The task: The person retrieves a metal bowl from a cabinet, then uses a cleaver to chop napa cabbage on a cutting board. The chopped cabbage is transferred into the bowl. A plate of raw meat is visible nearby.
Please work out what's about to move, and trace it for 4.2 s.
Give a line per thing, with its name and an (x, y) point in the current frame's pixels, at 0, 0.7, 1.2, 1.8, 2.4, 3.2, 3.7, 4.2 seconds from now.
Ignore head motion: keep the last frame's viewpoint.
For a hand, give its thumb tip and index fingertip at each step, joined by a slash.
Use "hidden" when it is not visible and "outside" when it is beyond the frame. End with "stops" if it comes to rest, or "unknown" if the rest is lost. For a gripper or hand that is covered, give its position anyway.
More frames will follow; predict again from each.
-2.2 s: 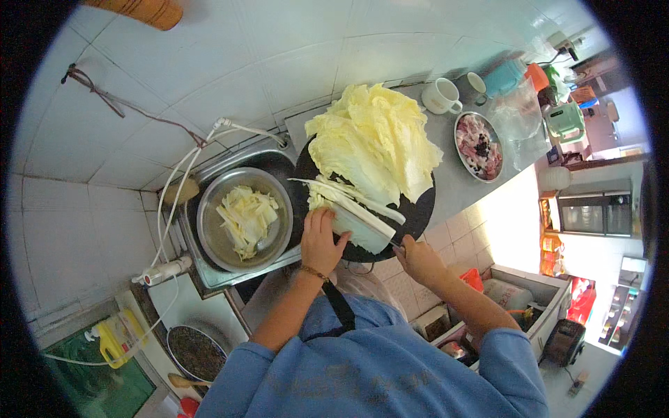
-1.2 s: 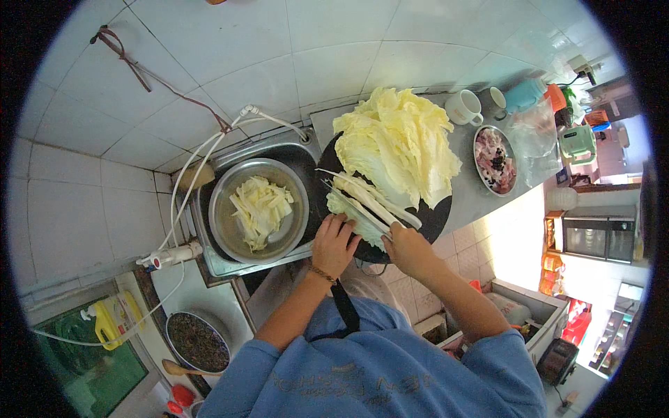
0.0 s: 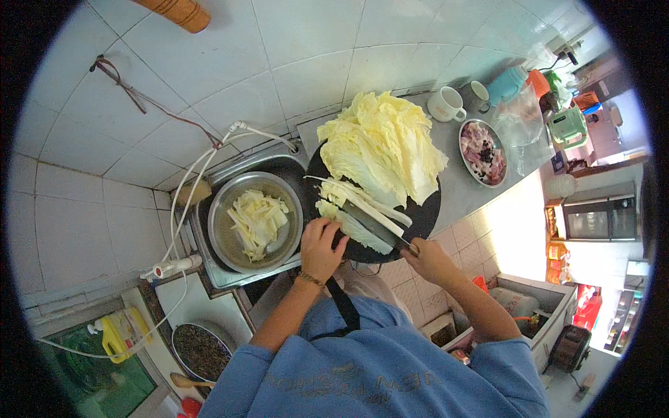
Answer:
cleaver: (373, 226) (399, 223) (394, 229) (385, 230) (389, 224) (379, 222) (362, 207) (370, 207)
left hand: (346, 238)/(338, 224) (350, 214)/(352, 205) (354, 212)/(355, 203) (353, 212)/(353, 202) (353, 213)/(348, 204) stops
right hand: (403, 253)/(416, 253) (426, 252)/(436, 257) (426, 255)/(436, 253) (423, 258)/(428, 255) (418, 251)/(426, 250) (406, 245)/(417, 248) (385, 229)/(396, 229) (399, 233)/(409, 232)

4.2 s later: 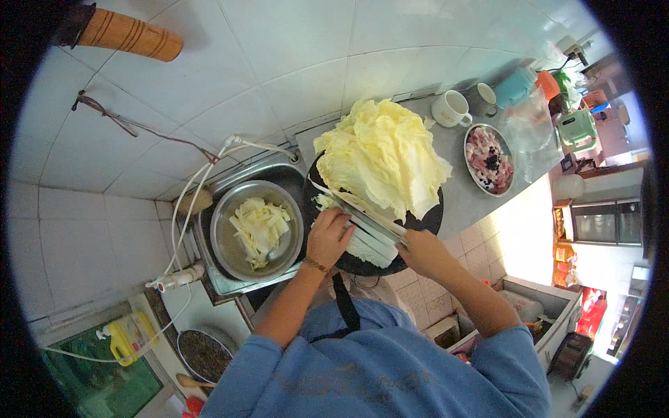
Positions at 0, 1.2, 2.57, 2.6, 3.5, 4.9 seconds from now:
cleaver: (370, 218) (428, 251) (439, 238) (440, 237) (455, 186) (453, 176)
napa cabbage stalk strips: (363, 232) (357, 233) (256, 225) stops
stack of napa cabbage leaves: hidden hidden hidden hidden (396, 179) (359, 214)
left hand: (353, 229)/(347, 216) (342, 245)/(343, 230) outside outside (398, 190)/(378, 179) (352, 218)/(357, 202)
right hand: (398, 246)/(409, 245) (431, 287)/(434, 291) (432, 279)/(433, 282) (433, 277)/(434, 281) (450, 218)/(458, 207) (376, 262)/(398, 218)

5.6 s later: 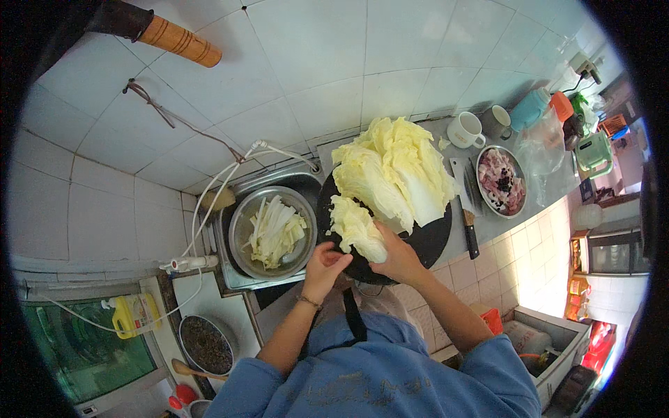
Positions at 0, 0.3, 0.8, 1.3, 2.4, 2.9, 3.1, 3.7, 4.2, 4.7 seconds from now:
cleaver: (463, 195) (463, 195) (463, 195) (463, 195) (481, 202) (413, 233) (410, 236) (403, 247) stops
stack of napa cabbage leaves: (358, 229) (368, 233) (373, 237) (363, 230) (371, 238) stops
left hand: (354, 256)/(337, 237) (376, 246)/(368, 211) (374, 238)/(360, 209) (360, 229)/(337, 198) (369, 256)/(369, 231) (370, 249)/(369, 231) (371, 252)/(366, 233) (374, 256)/(367, 234) stops
right hand: (370, 263)/(378, 218) (379, 252)/(385, 215) (409, 225)/(409, 217) (374, 251)/(380, 228) (478, 232)/(489, 220) (438, 268)/(438, 254) (438, 273)/(438, 263) (432, 285)/(439, 277) (416, 275)/(424, 272) (418, 287)/(427, 286)

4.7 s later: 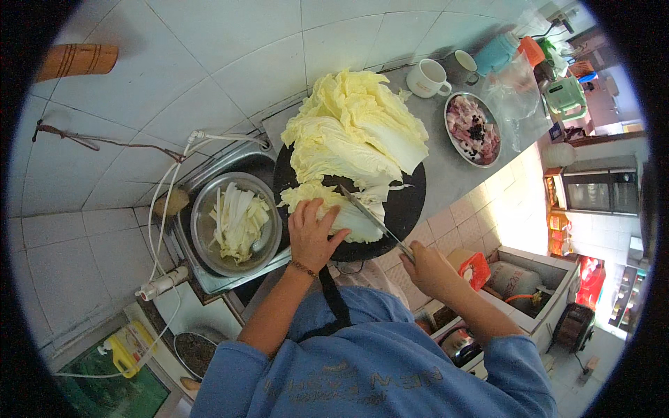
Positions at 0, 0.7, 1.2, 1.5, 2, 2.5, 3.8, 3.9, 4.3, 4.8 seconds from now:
cleaver: (372, 216) (364, 219) (362, 208) (355, 217) (346, 205) (345, 220) (324, 209) (325, 211) (321, 208) (395, 204)
left hand: (347, 232)/(336, 209) (346, 231)/(335, 208) (338, 224)/(330, 203) (337, 224)/(329, 209) (337, 223)/(329, 208) (326, 218)/(318, 203) (316, 214)/(308, 203) (315, 214)/(307, 206) (318, 216)/(311, 212) (328, 214)/(296, 189)
right hand: (401, 256)/(410, 253) (391, 259)/(400, 255) (386, 253)/(397, 251) (379, 259)/(391, 257) (365, 242)/(378, 242) (372, 264)/(386, 261) (353, 256)/(368, 253) (351, 256)/(366, 252) (340, 243)/(351, 239) (406, 255)/(414, 262)

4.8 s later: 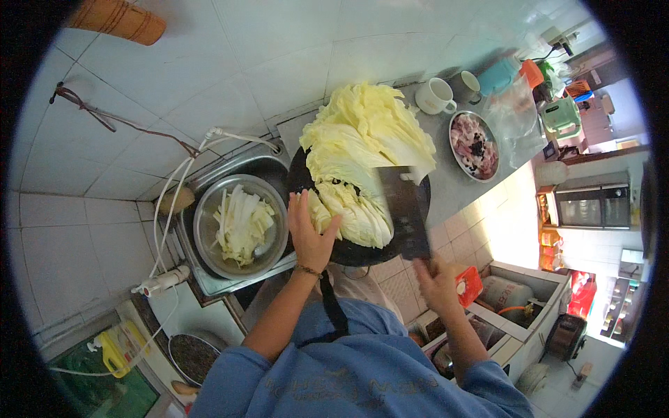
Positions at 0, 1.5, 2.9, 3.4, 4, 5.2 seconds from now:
cleaver: (403, 212) (401, 271) (430, 223) (389, 251) (407, 276) (435, 202)
stack of napa cabbage leaves: (352, 214) (397, 222) (244, 225) stops
left hand: (339, 220)/(308, 193) (395, 220)/(366, 200) (353, 241)/(350, 223) (390, 249)/(378, 219) (403, 259)/(393, 230) (374, 196)/(339, 173)
right hand: (412, 261)/(419, 268) (399, 283)/(402, 294) (435, 272)/(432, 281) (391, 284)/(389, 291) (401, 311)/(399, 317) (444, 248)/(448, 247)

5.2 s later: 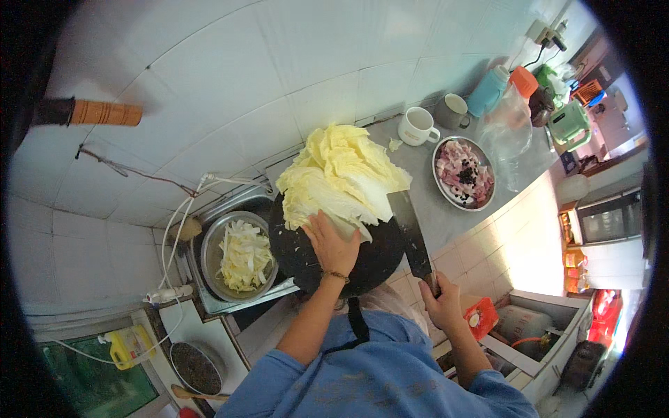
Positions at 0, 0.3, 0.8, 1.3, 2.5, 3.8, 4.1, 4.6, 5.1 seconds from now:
cleaver: (412, 236) (409, 224) (404, 225) (376, 223) (410, 211) (403, 237) (387, 246) (387, 242) (390, 239)
stack of napa cabbage leaves: (324, 201) (313, 207) (322, 204) (320, 212) (319, 244) stops
left hand: (354, 232)/(319, 211) (324, 233)/(315, 224) (363, 232)/(329, 213) (339, 246)/(327, 228) (337, 267)/(340, 271) (332, 266)/(341, 233) (345, 265)/(341, 228) (329, 263)/(337, 226) (363, 273)/(373, 253)
right hand: (420, 283)/(426, 282) (429, 268)/(433, 262) (423, 271)/(425, 260) (396, 250)/(401, 240) (426, 261)/(430, 257) (415, 284)/(419, 281) (407, 286)/(409, 274) stops

